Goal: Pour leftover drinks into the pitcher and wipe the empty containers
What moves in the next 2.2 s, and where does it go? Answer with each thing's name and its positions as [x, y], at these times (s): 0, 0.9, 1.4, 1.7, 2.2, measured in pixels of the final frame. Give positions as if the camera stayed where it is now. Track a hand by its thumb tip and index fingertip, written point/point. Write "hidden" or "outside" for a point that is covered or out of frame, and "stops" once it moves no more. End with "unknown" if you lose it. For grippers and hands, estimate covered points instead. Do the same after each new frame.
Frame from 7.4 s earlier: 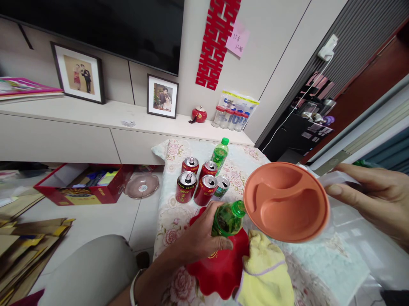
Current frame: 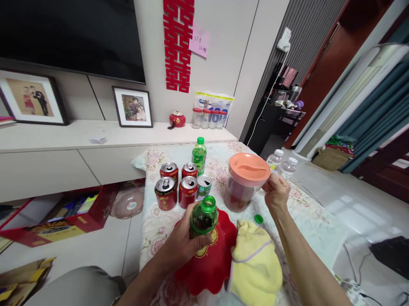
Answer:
clear pitcher with orange lid: [245, 183] [261, 189] stops
green bottle cap: [258, 219] [258, 219] [259, 219] [267, 218] [230, 194]
left hand: [213, 234]/[206, 206] [215, 236]/[206, 206] [219, 224]/[191, 203] [216, 224]/[198, 212] [215, 227]/[197, 212]
right hand: [271, 171]/[267, 169] [267, 208]/[266, 201] [253, 217]/[255, 213] [262, 221]/[260, 212] [231, 201]/[225, 201]

